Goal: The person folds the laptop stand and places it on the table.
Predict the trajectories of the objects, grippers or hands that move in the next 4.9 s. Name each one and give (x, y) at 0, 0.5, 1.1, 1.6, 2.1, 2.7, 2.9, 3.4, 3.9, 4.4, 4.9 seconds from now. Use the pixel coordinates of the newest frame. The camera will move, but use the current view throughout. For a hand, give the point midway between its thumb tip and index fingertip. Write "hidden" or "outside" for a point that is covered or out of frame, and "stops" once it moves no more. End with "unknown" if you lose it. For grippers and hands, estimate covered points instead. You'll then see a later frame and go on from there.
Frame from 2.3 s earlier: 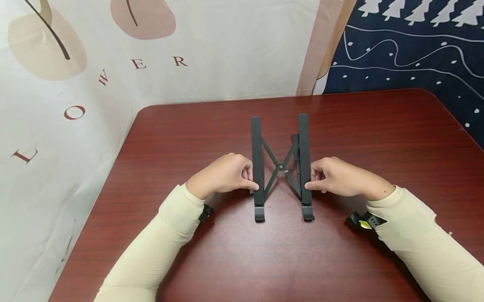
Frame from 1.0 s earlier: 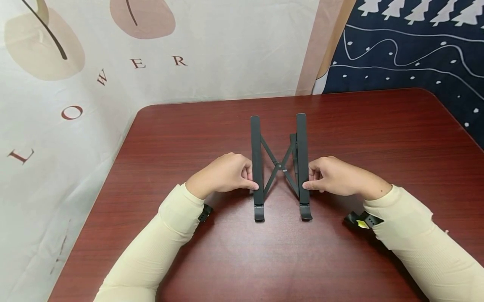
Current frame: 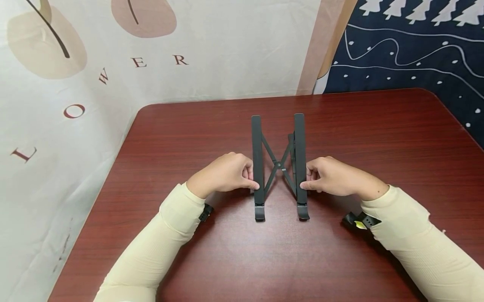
right hand: (300, 187) (299, 187) (297, 188) (294, 188) (291, 189) (288, 188) (287, 188) (285, 188) (284, 188) stops

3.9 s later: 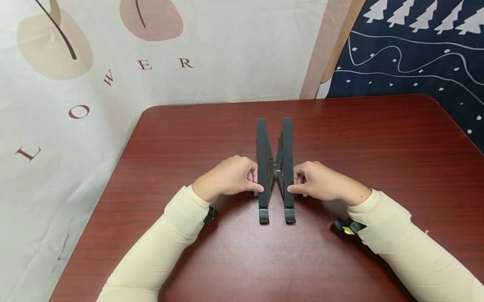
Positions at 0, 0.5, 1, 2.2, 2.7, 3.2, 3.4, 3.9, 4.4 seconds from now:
right hand: (287, 191) (286, 191) (284, 191) (281, 191) (279, 192) stops

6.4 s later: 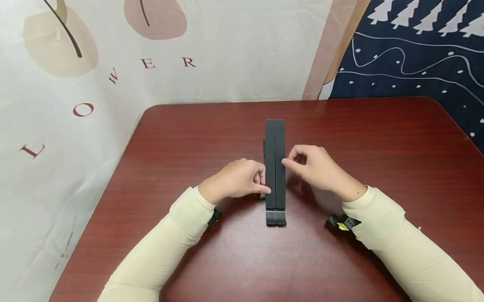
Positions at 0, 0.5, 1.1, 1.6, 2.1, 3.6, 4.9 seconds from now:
black folding laptop stand: (275, 170) (275, 170) (274, 170) (275, 171) (278, 171) (286, 177) (287, 177)
left hand: (259, 191) (259, 191) (259, 191) (259, 191) (261, 191) (258, 191) (245, 222)
right hand: (280, 164) (280, 128) (268, 120) (266, 122) (270, 123) (295, 133) (309, 154)

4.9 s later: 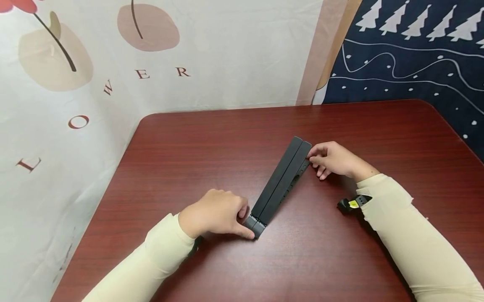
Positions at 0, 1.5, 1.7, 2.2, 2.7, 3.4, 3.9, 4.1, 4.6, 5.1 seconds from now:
black folding laptop stand: (280, 183) (277, 181) (277, 181) (276, 180) (271, 175) (267, 171) (265, 169) (266, 169) (269, 169) (271, 169)
left hand: (238, 229) (234, 227) (235, 227) (237, 226) (228, 217) (220, 204) (216, 194) (216, 189) (219, 178) (222, 169)
right hand: (302, 160) (302, 162) (300, 161) (300, 161) (298, 161) (298, 160) (300, 164) (302, 166) (306, 174) (307, 179)

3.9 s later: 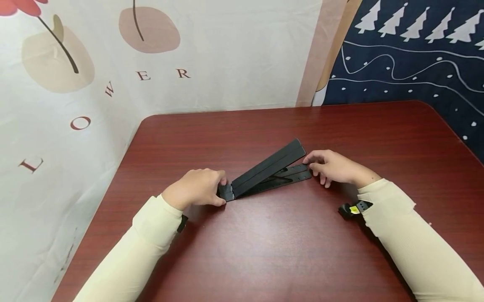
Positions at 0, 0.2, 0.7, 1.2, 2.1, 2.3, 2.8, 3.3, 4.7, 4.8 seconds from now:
black folding laptop stand: (265, 170) (266, 171) (269, 170) (271, 170) (275, 171) (275, 171) (276, 173) (277, 175) (278, 181) (278, 181)
left hand: (216, 195) (216, 191) (219, 179) (222, 170) (229, 153) (231, 151) (236, 147) (243, 144) (258, 143) (259, 143)
right hand: (300, 165) (302, 167) (306, 175) (307, 180) (303, 192) (302, 194) (300, 198) (297, 204) (288, 215) (288, 215)

